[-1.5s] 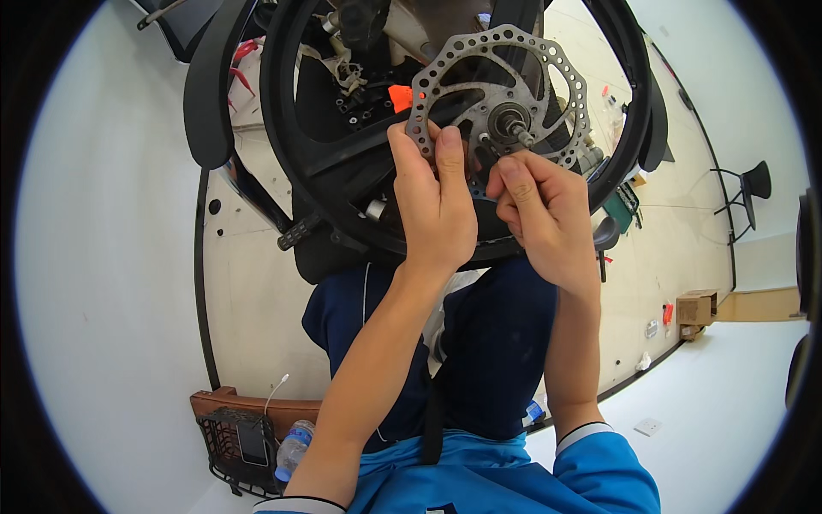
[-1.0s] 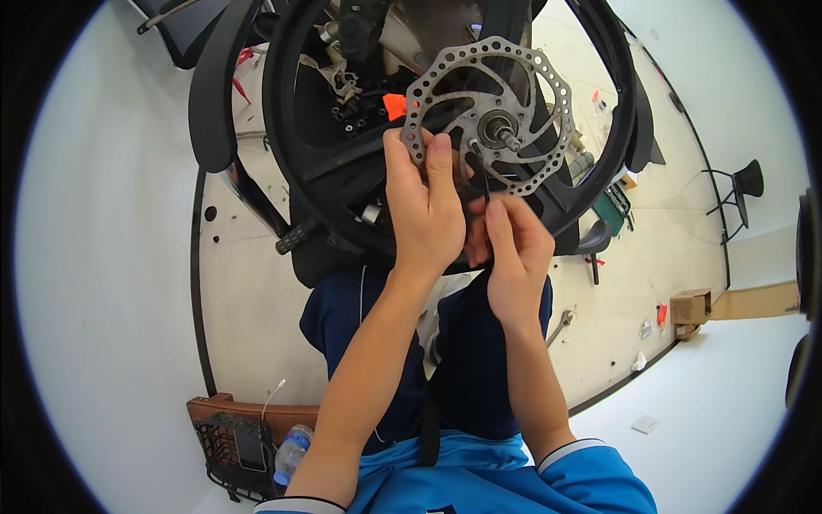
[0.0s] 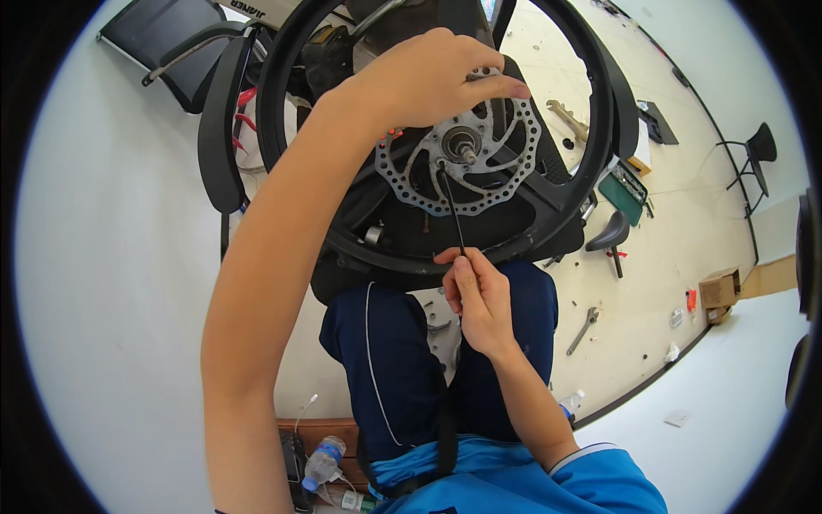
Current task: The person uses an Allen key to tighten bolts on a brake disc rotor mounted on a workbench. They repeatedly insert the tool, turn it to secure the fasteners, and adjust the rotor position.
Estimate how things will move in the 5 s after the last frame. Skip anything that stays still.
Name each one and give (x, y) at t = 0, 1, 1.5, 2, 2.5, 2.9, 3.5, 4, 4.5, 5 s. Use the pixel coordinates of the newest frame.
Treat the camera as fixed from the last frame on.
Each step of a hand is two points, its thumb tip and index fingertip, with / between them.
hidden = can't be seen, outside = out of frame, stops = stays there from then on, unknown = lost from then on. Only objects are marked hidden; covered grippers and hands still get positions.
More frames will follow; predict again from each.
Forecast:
black Allen key: (455, 216) (435, 219) (425, 220) (429, 218) (436, 206) (459, 203) stops
left hand: (514, 89)/(478, 84) (526, 99)/(469, 85) (514, 92)/(465, 83) (516, 92)/(466, 85) (516, 89)/(458, 82) (522, 98)/(460, 86) (514, 88)/(460, 82) (518, 92)/(465, 83) (516, 92)/(464, 83) (512, 85)/(458, 83)
right hand: (459, 259)/(437, 261) (425, 252)/(411, 278) (390, 253)/(390, 279) (421, 240)/(399, 261) (428, 230)/(411, 267) (462, 226)/(483, 262) (462, 225)/(482, 258) (460, 224)/(482, 260) (460, 224)/(483, 260) (456, 226)/(476, 262)

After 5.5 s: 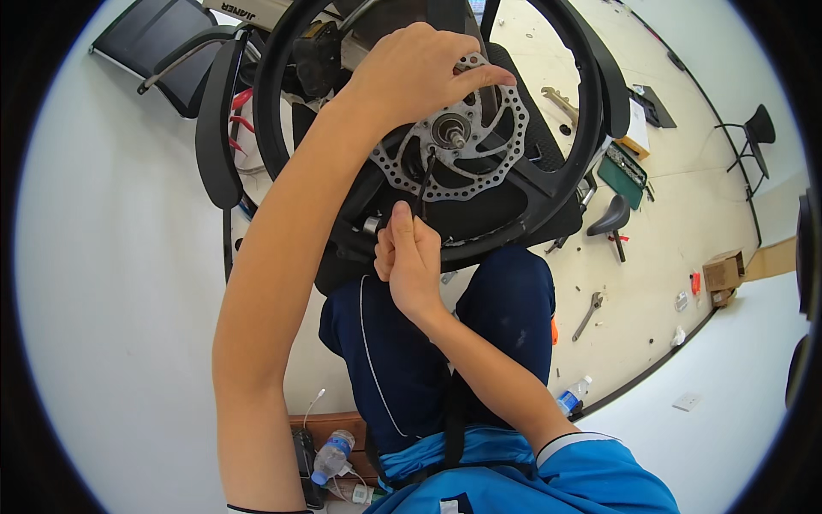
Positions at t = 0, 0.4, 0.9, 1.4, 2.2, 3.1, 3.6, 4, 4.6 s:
black Allen key: (423, 193) (428, 196) (349, 347) (535, 330) (577, 301) (587, 268) (587, 264) (623, 220) (545, 62)
left hand: (513, 87)/(457, 76) (512, 87)/(460, 74) (490, 75)/(450, 68) (459, 244)/(452, 241) (444, 243)/(445, 239) (457, 243)/(453, 236) (459, 236)/(449, 225) (451, 227)/(445, 230) (422, 63)/(413, 66)
right hand: (404, 199)/(400, 248) (405, 207)/(417, 256) (360, 344)/(395, 350) (522, 334)/(515, 346) (548, 321)/(536, 351) (564, 288)/(541, 339) (566, 281)/(540, 335) (593, 234)/(563, 274) (519, 72)/(504, 107)

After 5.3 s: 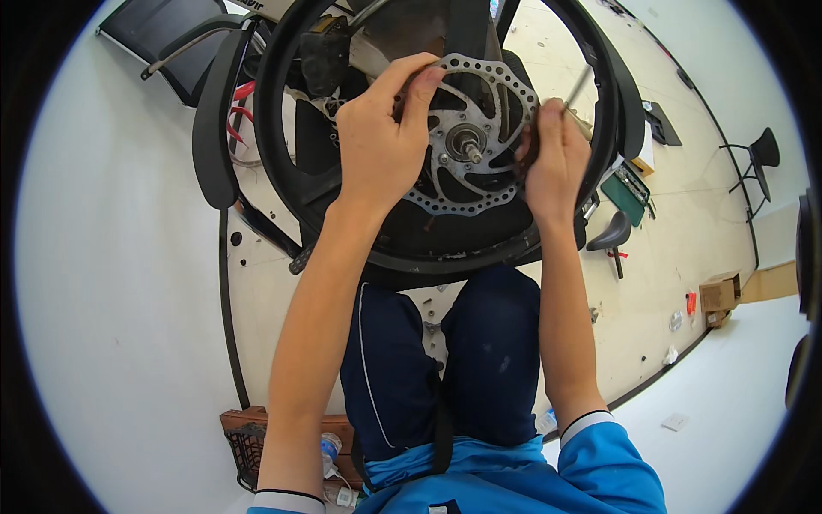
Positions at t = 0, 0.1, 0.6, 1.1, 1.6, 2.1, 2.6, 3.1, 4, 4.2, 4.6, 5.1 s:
black Allen key: (575, 90) (598, 128) (594, 231) (568, 206) (565, 115) (565, 114) (567, 116) (570, 118) (568, 113) (568, 113) (621, 215) (594, 242)
left hand: (437, 76)/(432, 64) (406, 88)/(398, 70) (445, 248)/(443, 244) (449, 234)/(441, 228) (453, 195)/(459, 167) (434, 167)/(423, 169) (374, 172)/(347, 140) (408, 163)/(386, 127) (410, 159)/(390, 119) (407, 160)/(387, 122) (423, 238)/(423, 226) (450, 250)/(442, 244)
right hand: (551, 99)/(528, 126) (596, 142)/(567, 161) (561, 248)/(543, 279) (542, 220)/(526, 241) (528, 113)/(502, 136) (500, 106)/(494, 129) (506, 108)/(498, 134) (510, 104)/(503, 132) (503, 98)/(506, 128) (501, 99)/(505, 127) (621, 211)/(575, 223) (572, 253)/(558, 293)

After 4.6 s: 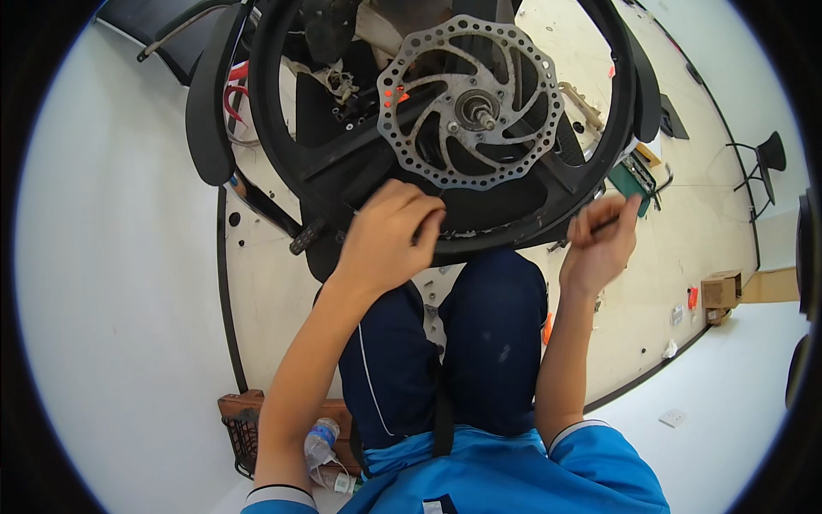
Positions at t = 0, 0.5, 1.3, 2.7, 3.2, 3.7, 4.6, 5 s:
black Allen key: (638, 203) (610, 229) (597, 236) (474, 163) (465, 165) (478, 163) (447, 164) (451, 160)
left hand: (431, 216)/(431, 204) (457, 230)/(449, 224) (462, 232)/(450, 219) (451, 140)/(460, 119) (445, 138)/(458, 123) (443, 141)/(454, 127) (433, 135)/(446, 119) (441, 137)/(451, 125)
right hand: (638, 199)/(591, 208) (588, 239)/(570, 280) (582, 251)/(566, 291) (480, 180)/(491, 231) (463, 182)/(479, 229) (485, 184)/(501, 228) (451, 178)/(455, 238) (455, 175)/(454, 233)

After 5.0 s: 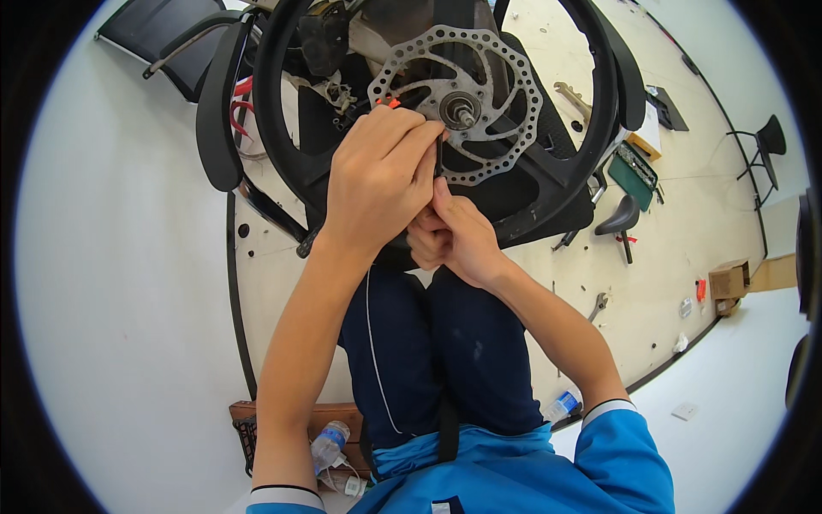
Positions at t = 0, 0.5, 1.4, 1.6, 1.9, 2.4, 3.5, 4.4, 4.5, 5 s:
black Allen key: (439, 162) (439, 164) (439, 169) (438, 178) (439, 175) (435, 173) (429, 197) (528, 336) (531, 332) (533, 325)
left hand: (427, 141)/(435, 128) (425, 143)/(432, 130) (414, 69)/(412, 37) (473, 51)/(464, 35) (479, 51)/(466, 43) (490, 48)/(461, 52) (314, 199)/(323, 198) (446, 227)/(468, 221) (442, 229)/(463, 223) (448, 231)/(459, 226)
right hand: (443, 175)/(447, 230) (442, 176)/(464, 226) (422, 187)/(441, 232) (394, 199)/(432, 232) (393, 195)/(437, 230) (379, 198)/(412, 225) (373, 193)/(408, 256) (471, 365)/(523, 368) (474, 361)/(524, 366) (474, 356)/(525, 363)

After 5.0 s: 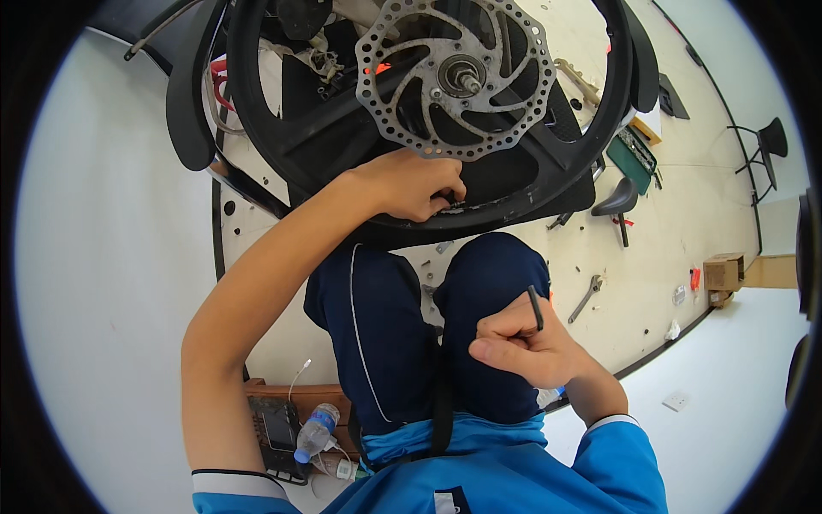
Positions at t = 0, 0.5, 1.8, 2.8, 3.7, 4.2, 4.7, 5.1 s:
black Allen key: (536, 312) (558, 303) (557, 222) (599, 208) (539, 75) (513, 108) (465, 90) (486, 101)
small metal bolt: (453, 200) (455, 199) (439, 61) (442, 62) (447, 65) hidden hidden hidden
left hand: (442, 204)/(453, 198) (439, 203)/(464, 200) (431, 69)/(436, 52) (432, 70)/(434, 54) (432, 77)/(438, 56) (423, 81)/(439, 75) (420, 85)/(456, 54) (433, 90)/(457, 56)
right hand: (471, 346)/(525, 353) (491, 334)/(536, 349) (555, 261)/(540, 283) (594, 218)/(555, 250) (459, 74)/(465, 61) (458, 103)/(428, 70) (460, 84)/(434, 57) (475, 90)/(455, 51)

